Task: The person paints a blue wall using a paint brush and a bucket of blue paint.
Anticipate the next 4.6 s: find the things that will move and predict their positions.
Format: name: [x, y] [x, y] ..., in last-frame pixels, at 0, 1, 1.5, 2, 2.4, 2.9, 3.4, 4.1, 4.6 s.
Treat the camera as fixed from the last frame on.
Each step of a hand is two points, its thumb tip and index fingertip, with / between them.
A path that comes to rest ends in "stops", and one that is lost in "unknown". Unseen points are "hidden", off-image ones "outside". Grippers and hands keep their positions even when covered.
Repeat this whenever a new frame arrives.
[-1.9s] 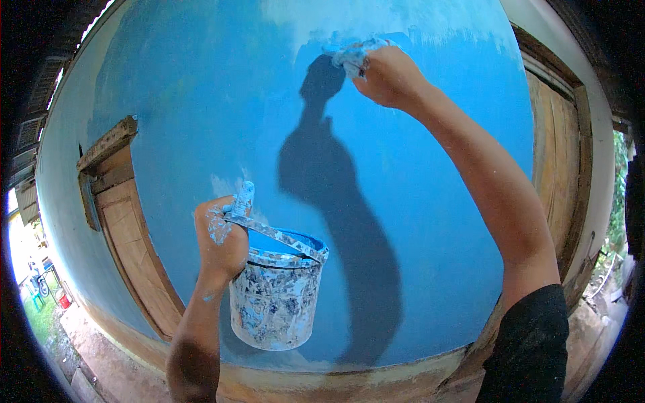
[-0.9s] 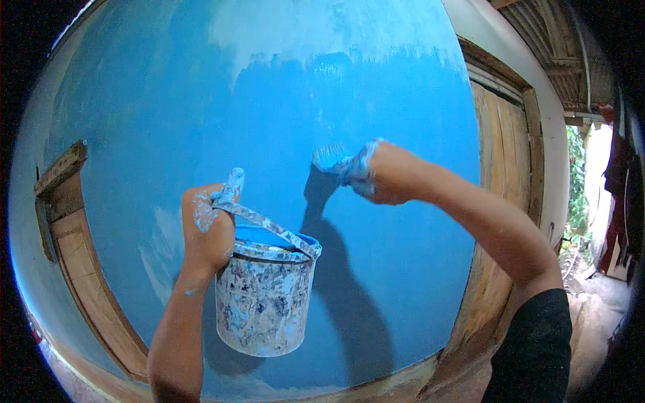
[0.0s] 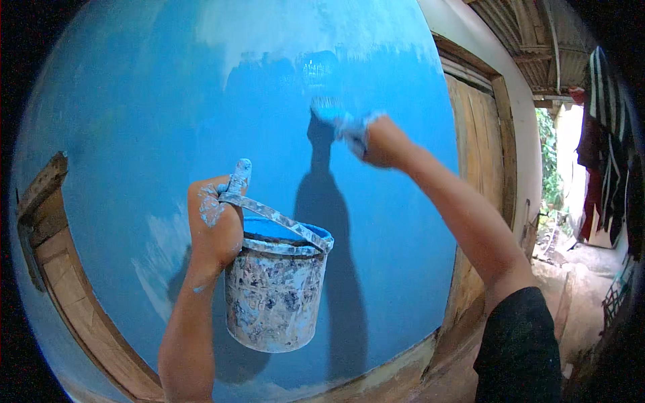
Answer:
paint-splattered white bucket: [275, 290] [276, 286] [333, 295] [349, 318] [346, 320] [319, 317] [300, 292] [277, 230] [274, 235]
paint brush covered in blue paint: [336, 117] [348, 123] [384, 228] [363, 320] [357, 320] [337, 281] [337, 216] [327, 44] [340, 42]
left hand: [238, 182]/[233, 183] [235, 180]/[230, 209] [298, 297]/[290, 297] [318, 362]/[309, 352] [309, 364]/[304, 350] [304, 341]/[274, 331] [272, 301]/[258, 294] [243, 124]/[230, 149] [242, 134]/[232, 158]
right hand: [353, 139]/[347, 136] [361, 148]/[352, 142] [433, 229]/[411, 177] [401, 323]/[391, 324] [390, 326]/[379, 327] [376, 288]/[348, 280] [372, 218]/[363, 207] [334, 58]/[329, 51] [363, 55]/[350, 45]

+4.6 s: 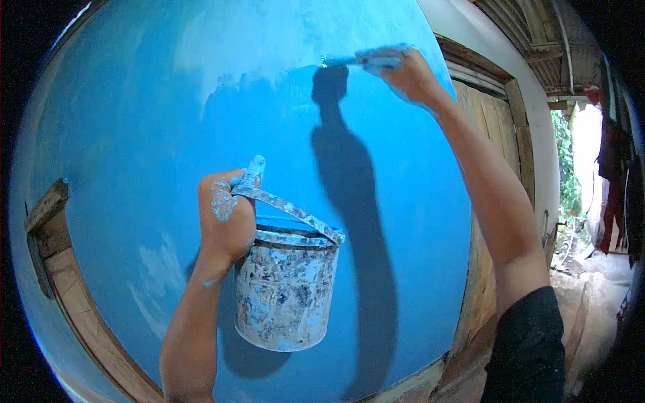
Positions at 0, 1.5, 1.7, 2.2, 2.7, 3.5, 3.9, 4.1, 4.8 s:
paint-splattered white bucket: [287, 287] [314, 301] [306, 308] [289, 317] [286, 320] [293, 314] stops
paint brush covered in blue paint: [355, 60] [378, 83] [351, 95] [359, 92] [353, 196] [372, 236] [282, 111] [275, 137] [363, 228]
left hand: [249, 177]/[240, 205] [256, 190]/[249, 217] [250, 203]/[243, 232] [236, 219]/[227, 246] [224, 227]/[219, 254] [234, 224]/[227, 246] [234, 218]/[230, 242] [236, 221]/[230, 243] [238, 225]/[234, 249]
right hand: [381, 75]/[367, 63] [386, 76]/[377, 68] [360, 103]/[351, 95] [375, 81]/[362, 74] [366, 224]/[356, 216] [392, 249]/[380, 246] [303, 130]/[291, 120] [290, 162]/[281, 156] [380, 252]/[369, 247]

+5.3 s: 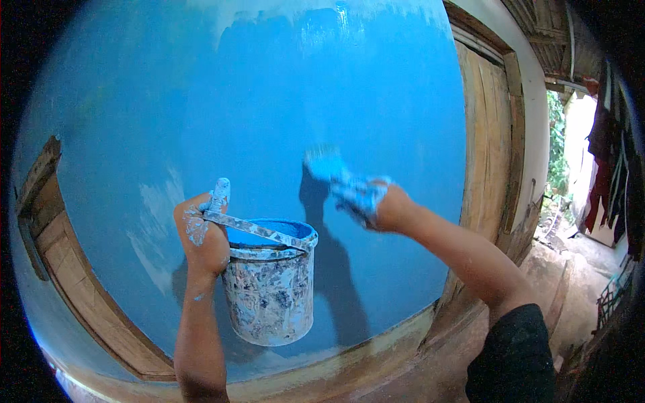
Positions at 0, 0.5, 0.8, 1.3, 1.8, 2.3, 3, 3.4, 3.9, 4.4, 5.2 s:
paint-splattered white bucket: [270, 285] [270, 285] [268, 285] [264, 285] [263, 293] [257, 303] [254, 304] [301, 299] [368, 295] [365, 298] [336, 328]
paint brush covered in blue paint: [336, 174] [337, 148] [327, 182] [301, 172] [293, 114] [277, 141] [272, 209] [333, 254] [378, 293] [368, 303] [329, 299]
left hand: [218, 197]/[214, 223] [217, 208]/[212, 235] [215, 219]/[210, 246] [213, 216]/[208, 245] [211, 237]/[207, 240] [208, 264]/[208, 281] [206, 278]/[208, 291] [287, 318]/[272, 320] [358, 319]/[344, 320] [362, 325]/[348, 328] [343, 348]/[307, 339]
right hand: [348, 208]/[332, 191] [349, 179]/[338, 166] [348, 205]/[335, 199] [315, 201]/[298, 192] [310, 145]/[296, 132] [293, 170]/[278, 156] [292, 236]/[276, 228] [371, 254]/[357, 245] [396, 293]/[385, 293] [387, 299]/[379, 301] [340, 278]/[339, 278]

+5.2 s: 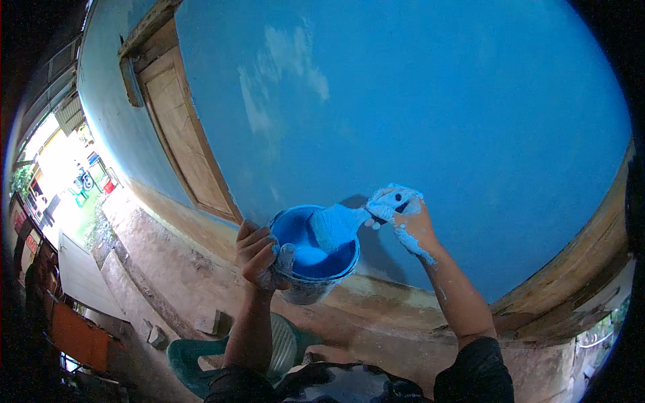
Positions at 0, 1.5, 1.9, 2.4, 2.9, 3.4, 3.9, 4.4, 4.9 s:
paint-splattered white bucket: [312, 257] [230, 211] [232, 215] [229, 220] [229, 222] [237, 225] [228, 222] [228, 221] [238, 224]
paint brush covered in blue paint: [348, 221] [249, 93] [284, 159] [300, 155] [310, 119] [312, 91] [301, 93] [311, 145] [300, 128]
left hand: [297, 282]/[275, 244] [218, 201]/[210, 181] [216, 206]/[218, 200] [217, 212]/[209, 202] [210, 206]/[216, 211] [224, 214]/[217, 206] [213, 208]/[210, 204] [214, 213]/[210, 197] [224, 198]/[225, 204]
right hand: [376, 207]/[377, 206] [262, 129]/[245, 116] [295, 175]/[281, 163] [300, 184]/[294, 168] [307, 153]/[300, 134] [312, 129]/[306, 115] [309, 105]/[305, 98] [311, 154]/[315, 151] [303, 149]/[303, 141]

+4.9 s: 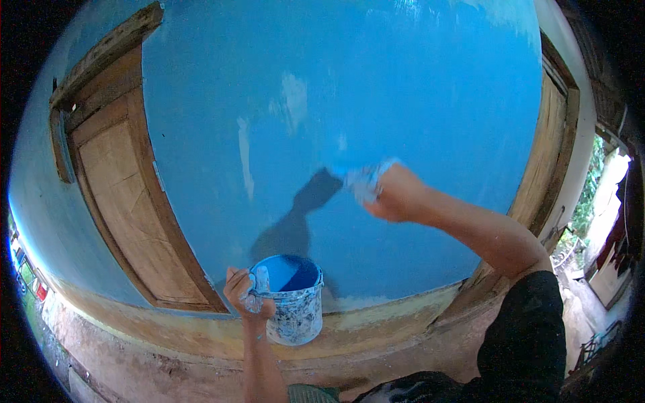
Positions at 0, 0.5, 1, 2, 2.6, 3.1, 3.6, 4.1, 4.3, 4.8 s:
paint-splattered white bucket: [290, 300] [291, 301] [293, 301] [284, 310] [284, 315] [283, 309] [286, 305] stops
paint brush covered in blue paint: [352, 174] [354, 177] [347, 191] [331, 126] [321, 219] [319, 199] [332, 65] [306, 83] [298, 143] [310, 58]
left hand: [259, 276]/[258, 284] [266, 294]/[248, 276] [260, 278]/[250, 279] [243, 288]/[244, 301] [245, 304]/[235, 303] [245, 299]/[235, 299] [249, 287]/[248, 297] [262, 299]/[245, 283] [260, 303]/[243, 285] [263, 293]/[249, 289]
right hand: [363, 194]/[356, 186] [365, 195]/[363, 186] [352, 198]/[345, 195] [336, 155]/[330, 146] [329, 238]/[325, 232] [326, 228]/[311, 217] [332, 86]/[325, 76] [312, 117]/[302, 101] [304, 169]/[290, 160] [315, 83]/[302, 72]

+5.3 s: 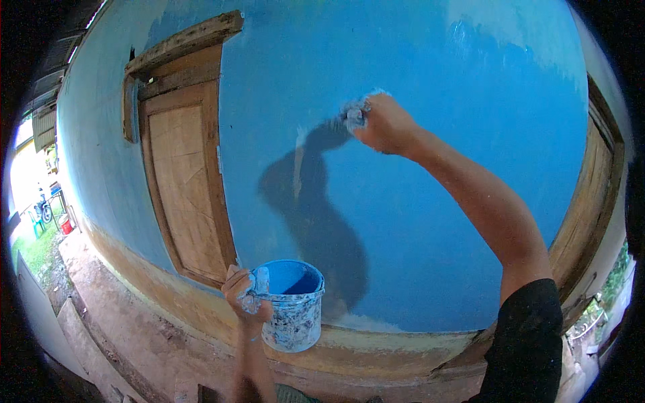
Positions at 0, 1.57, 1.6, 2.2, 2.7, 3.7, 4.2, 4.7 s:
paint brush covered in blue paint: [353, 115] [347, 227] [348, 228] [386, 100] [371, 129] [321, 155] [302, 225] [322, 160]
left hand: [268, 300]/[252, 281] [260, 297]/[254, 275] [259, 303]/[248, 275] [262, 289]/[251, 270] [265, 298]/[258, 278] [265, 300]/[257, 296] stops
right hand: [359, 129]/[351, 123] [352, 224]/[346, 217] [353, 229]/[348, 222] [386, 133]/[384, 120] [374, 169]/[364, 157] [322, 166]/[321, 160] [310, 240]/[305, 232] [324, 195]/[316, 183]

